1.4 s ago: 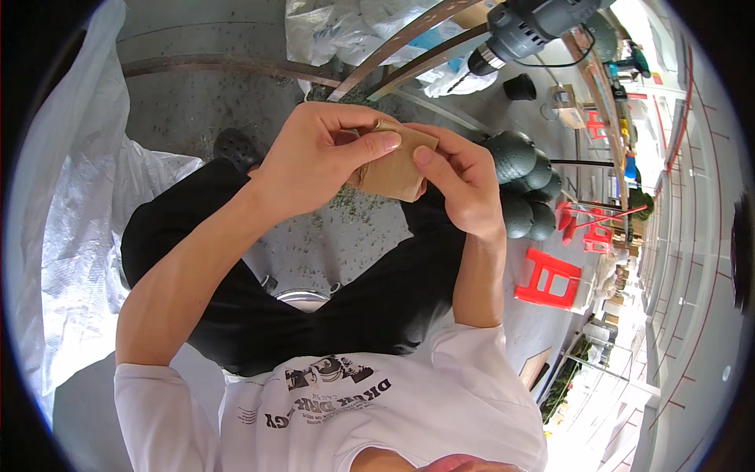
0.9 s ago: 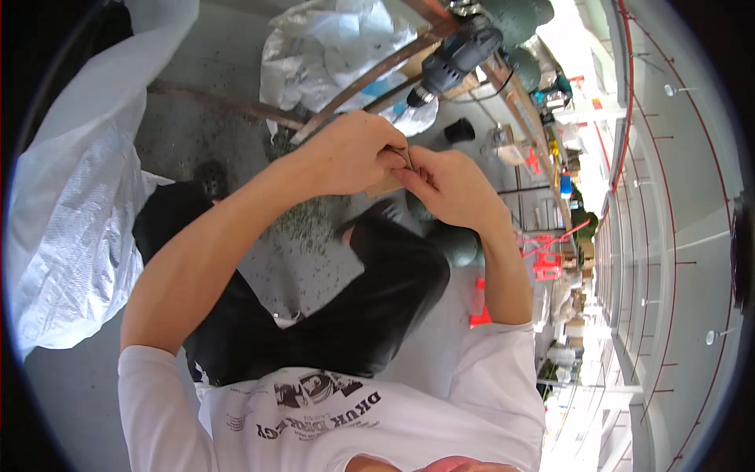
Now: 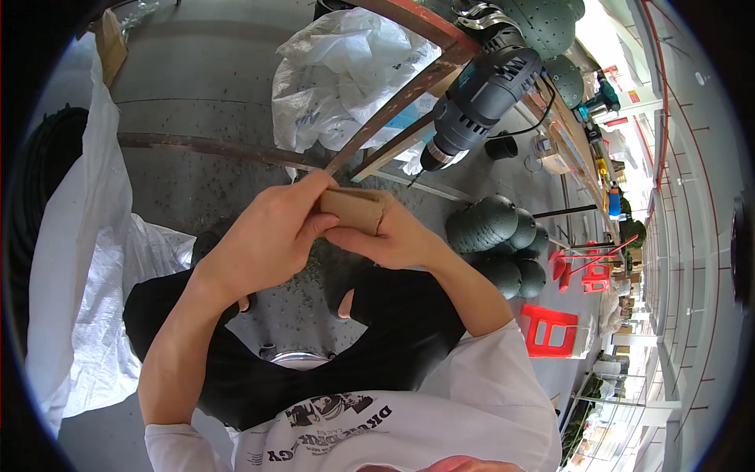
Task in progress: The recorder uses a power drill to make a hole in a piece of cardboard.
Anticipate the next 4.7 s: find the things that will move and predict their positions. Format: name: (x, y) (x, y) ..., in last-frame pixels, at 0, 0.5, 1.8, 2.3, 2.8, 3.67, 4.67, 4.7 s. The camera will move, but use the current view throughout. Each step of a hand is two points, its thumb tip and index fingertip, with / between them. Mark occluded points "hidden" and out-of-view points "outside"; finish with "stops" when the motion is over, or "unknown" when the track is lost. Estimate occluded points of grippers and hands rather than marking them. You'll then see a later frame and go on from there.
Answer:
folded brown cardboard piece: (353, 210) (381, 165) (435, 171) (448, 167) (441, 145) (412, 160) (415, 153) (416, 152)
left hand: (325, 214)/(327, 196) (343, 168)/(347, 167) (412, 209)/(400, 176) (433, 201)/(413, 168) (426, 159)/(401, 155) (402, 164)/(388, 164) (407, 157)/(401, 158) (408, 157)/(403, 156)
right hand: (338, 233)/(331, 219) (345, 185)/(330, 171) (429, 187)/(413, 167) (445, 183)/(433, 157) (441, 164)/(422, 146) (413, 170)/(395, 142) (418, 163)/(393, 139) (418, 162)/(394, 137)

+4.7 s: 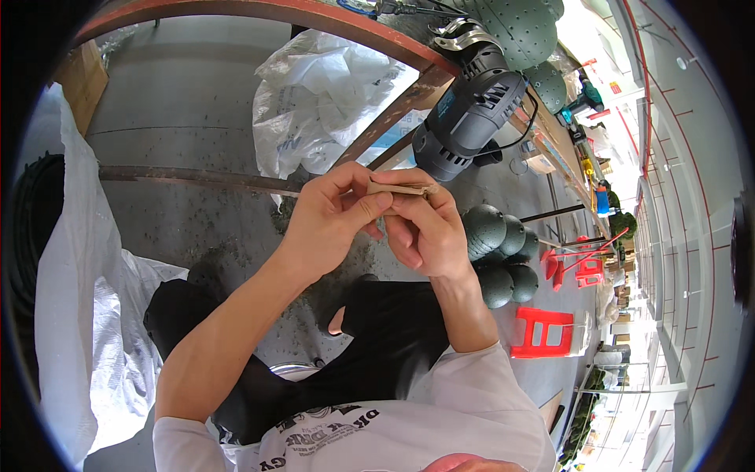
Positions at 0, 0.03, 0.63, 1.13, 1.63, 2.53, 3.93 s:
folded brown cardboard piece: (398, 190) (398, 189) (395, 190) (410, 194) (427, 202) (443, 148) hidden
left hand: (389, 195)/(384, 196) (390, 195)/(385, 193) (392, 221)/(373, 186) (405, 219)/(393, 180) (397, 198)/(389, 199) (418, 144)/(428, 131) (434, 80)/(452, 63)
right hand: (401, 200)/(374, 177) (401, 199)/(375, 175) (400, 196)/(374, 173) (415, 197)/(384, 169) (408, 203)/(405, 194) (445, 162)/(458, 141) (454, 86)/(458, 76)

